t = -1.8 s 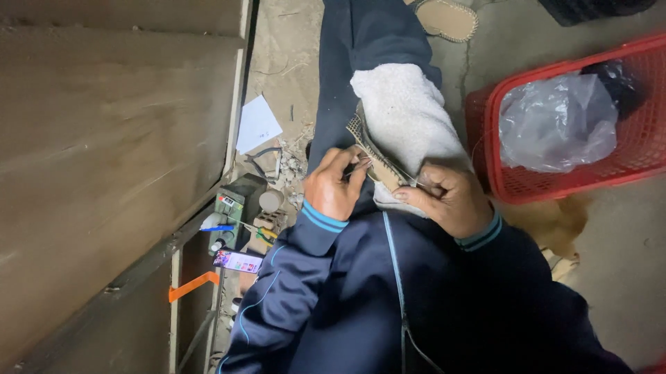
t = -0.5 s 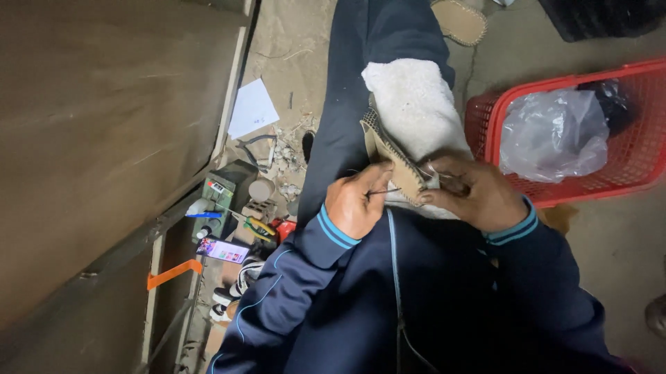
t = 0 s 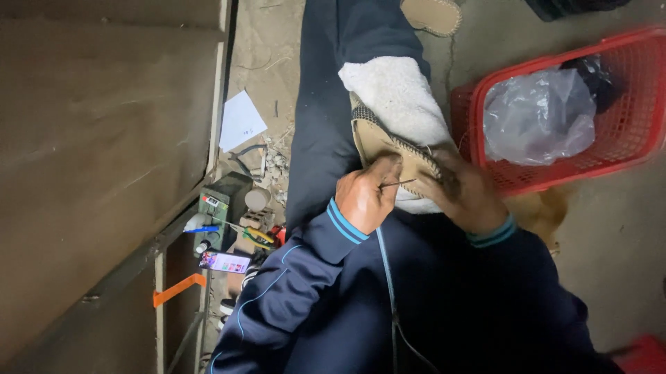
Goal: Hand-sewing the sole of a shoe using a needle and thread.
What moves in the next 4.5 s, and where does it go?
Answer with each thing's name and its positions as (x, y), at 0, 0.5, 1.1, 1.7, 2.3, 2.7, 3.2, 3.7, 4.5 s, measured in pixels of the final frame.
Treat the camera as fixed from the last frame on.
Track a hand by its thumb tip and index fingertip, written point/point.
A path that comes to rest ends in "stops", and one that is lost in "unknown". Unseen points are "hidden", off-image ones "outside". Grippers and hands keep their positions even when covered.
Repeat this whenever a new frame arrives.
tan shoe with dark sole: (393, 154) (406, 141) (405, 130) (386, 139) (386, 135) (354, 149) stops
needle-tipped stitching awl: (391, 184) (389, 155) (397, 148) (384, 154) (355, 164) (338, 170) (336, 168) (336, 168) (303, 185)
white sewing thread: (427, 152) (404, 143) (395, 144) (407, 153) (388, 153) (375, 154) (357, 154) (361, 159) (347, 168)
left hand: (395, 163)/(389, 178) (381, 173)/(390, 150) (384, 171)/(398, 153) (367, 171)/(390, 159) (368, 164)/(382, 158) (338, 177)/(338, 167) (337, 169)/(341, 169) (335, 170)/(338, 170) (321, 188)/(292, 199)
right hand: (409, 179)/(416, 151) (430, 155)/(430, 159) (422, 157)/(424, 161) (394, 169)/(408, 166) (385, 168)/(401, 158) (399, 133)/(412, 135) (368, 143)/(367, 144) (379, 160)/(365, 159) (370, 163)/(358, 144)

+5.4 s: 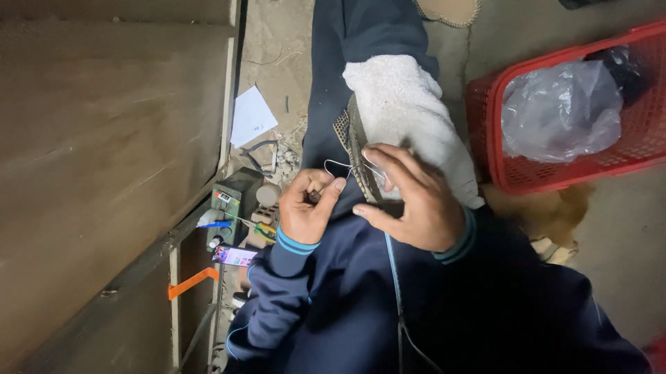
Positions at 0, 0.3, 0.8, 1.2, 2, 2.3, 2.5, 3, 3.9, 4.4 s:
tan shoe with dark sole: (356, 152) (365, 149) (370, 151) (368, 150) (364, 152) (365, 155) (362, 155) (359, 156) (374, 155) (406, 148)
needle-tipped stitching awl: (331, 185) (337, 183) (354, 179) (358, 194) (341, 188) (332, 189) (337, 189) (347, 188) (366, 187) (411, 182)
white sewing thread: (341, 164) (351, 161) (364, 163) (368, 180) (380, 169) (350, 175) (335, 174) (399, 152) (401, 162) (401, 144)
left hand: (339, 181)/(332, 182) (339, 176)/(335, 179) (362, 177)/(359, 167) (365, 212)/(363, 223) (358, 181)/(358, 176) (319, 210)/(325, 205) (273, 198)/(279, 195) (351, 186)/(352, 158) (374, 187)/(380, 172) (411, 180)/(424, 156)
right hand: (358, 206)/(364, 151) (379, 194)/(383, 149) (385, 189)/(386, 153) (376, 195)/(382, 172) (401, 176)/(411, 168) (414, 159)/(419, 138) (386, 174)/(381, 158) (500, 121)/(499, 123) (421, 168)/(409, 140) (462, 142)/(453, 169)

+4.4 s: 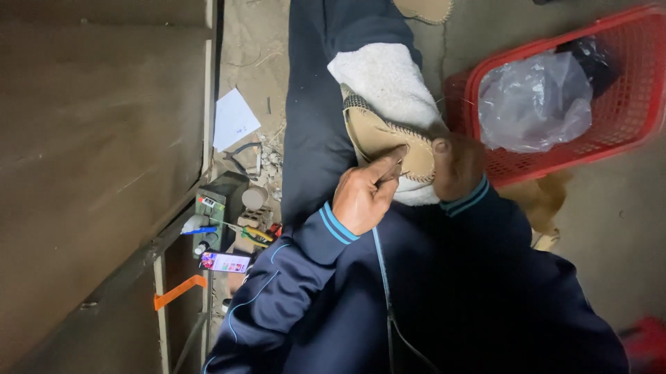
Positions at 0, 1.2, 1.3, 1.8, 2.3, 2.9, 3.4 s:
tan shoe with dark sole: (387, 143) (394, 136) (395, 136) (394, 136) (375, 143) (372, 140) (351, 148)
needle-tipped stitching awl: (393, 177) (402, 150) (401, 149) (402, 148) (375, 156) (355, 162) (340, 166)
white sewing thread: (385, 150) (385, 150) (385, 150) (385, 150) hidden hidden (366, 156)
left hand: (394, 174)/(405, 149) (393, 174)/(403, 153) (390, 171)/(399, 152) (391, 169)/(401, 150) (359, 178)/(380, 156) (367, 170)/(384, 154) (338, 172)/(345, 165)
right hand: (441, 135)/(435, 162) (436, 137)/(434, 158) (435, 137)/(433, 158) (433, 137)/(432, 159) (383, 163)/(399, 166) (377, 166)/(390, 154) (375, 160)/(372, 152)

